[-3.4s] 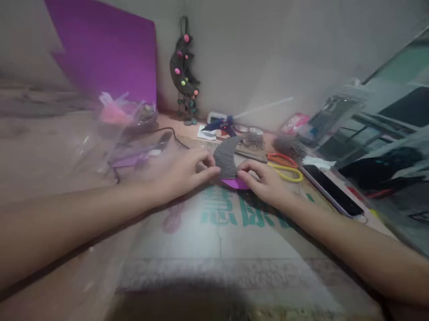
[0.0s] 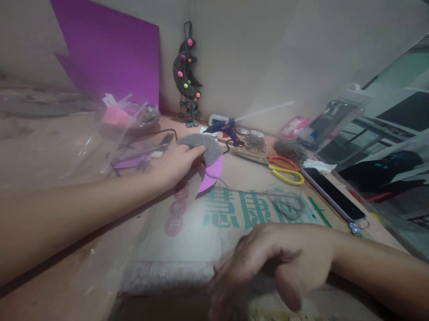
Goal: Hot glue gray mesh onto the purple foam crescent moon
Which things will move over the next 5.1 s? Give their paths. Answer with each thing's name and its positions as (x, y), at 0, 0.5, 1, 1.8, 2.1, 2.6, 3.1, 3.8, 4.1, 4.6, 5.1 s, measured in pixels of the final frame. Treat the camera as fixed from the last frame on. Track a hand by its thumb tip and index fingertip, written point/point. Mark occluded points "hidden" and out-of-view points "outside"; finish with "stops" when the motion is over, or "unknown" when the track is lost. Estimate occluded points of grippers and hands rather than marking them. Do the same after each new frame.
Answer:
purple foam crescent partly wrapped in gray: (209, 155) (210, 156) (212, 156) (214, 160) (214, 161) (214, 163) (216, 170) (213, 165) (213, 157) stops
blue hot glue gun: (225, 128) (225, 128) (225, 128) (225, 128) (225, 128) (225, 128) (222, 127) (247, 109) (274, 128) (251, 182) (246, 185)
loose gray cord: (278, 201) (275, 191) (231, 185) (226, 179) (228, 183) (276, 196) (276, 196) (276, 196) (276, 196) hidden hidden
right hand: (257, 317)/(209, 284) (216, 211)/(207, 179) (236, 182)/(238, 190) (239, 179)/(229, 178) (239, 182)/(229, 181) (249, 146)/(247, 132) (221, 139)/(225, 137) (238, 121)/(234, 123) (263, 135)/(257, 145) (241, 188)/(245, 185) (238, 194)/(244, 189)

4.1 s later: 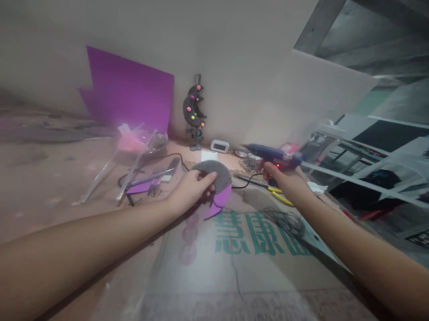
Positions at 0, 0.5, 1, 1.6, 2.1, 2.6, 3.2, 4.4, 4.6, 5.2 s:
blue hot glue gun: (273, 159) (259, 207) (255, 210) (256, 209) (254, 209) (256, 207) (257, 205) (260, 198) stops
right hand: (264, 163)/(258, 170) (249, 212)/(251, 208) (246, 217)/(250, 212) (246, 213)/(253, 212) (245, 214)/(253, 212) (247, 211)/(254, 210) (248, 208)/(256, 208) (252, 201)/(257, 201) (253, 200)/(259, 200) (253, 198)/(261, 201)

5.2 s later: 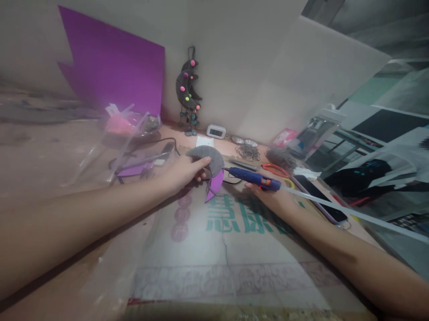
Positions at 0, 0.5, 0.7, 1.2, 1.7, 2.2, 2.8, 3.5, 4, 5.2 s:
blue hot glue gun: (254, 179) (254, 177) (256, 176) (260, 177) (256, 180) (256, 180) (256, 177) (257, 179) hidden (224, 140)

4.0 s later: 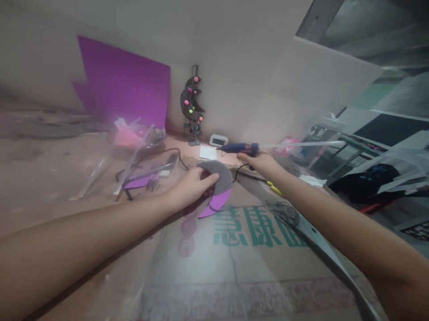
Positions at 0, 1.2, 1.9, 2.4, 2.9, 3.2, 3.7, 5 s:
loose gray cord: (283, 213) (283, 213) (283, 213) (221, 204) (228, 184) (232, 183) (232, 175) (236, 182)
left hand: (220, 176)/(214, 185) (217, 174)/(214, 180) (218, 173)/(215, 178) (215, 168)/(212, 174) (216, 169)/(210, 179) (219, 173)/(216, 176) (219, 173)/(216, 175) (227, 199)/(232, 183)

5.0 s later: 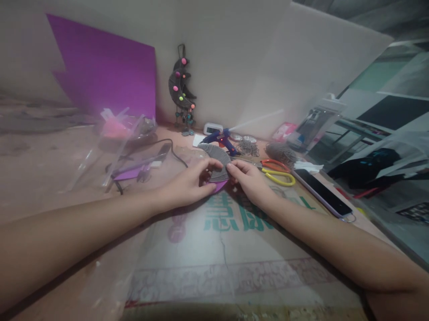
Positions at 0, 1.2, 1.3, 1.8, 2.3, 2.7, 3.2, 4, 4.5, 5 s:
left hand: (219, 185)/(223, 170) (209, 179)/(217, 166) (209, 177)/(215, 164) (209, 177)/(215, 164) (213, 174)/(217, 165) (214, 176)/(220, 170) (214, 172)/(219, 170) (217, 172)/(208, 181) stops
right hand: (225, 165)/(230, 176) (227, 172)/(224, 171) (225, 175)/(223, 171) (223, 171)/(224, 171) (226, 171)/(225, 172) (224, 169)/(227, 176) (223, 170)/(226, 177) (227, 166)/(228, 173) stops

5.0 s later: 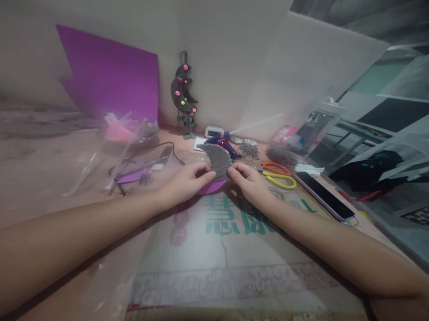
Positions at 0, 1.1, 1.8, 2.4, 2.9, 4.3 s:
purple foam crescent partly wrapped in gray: (219, 167) (216, 173) (215, 174) (215, 175) (215, 173) hidden
loose gray cord: (228, 172) (227, 175) (227, 177) (228, 177) (227, 179) (268, 195)

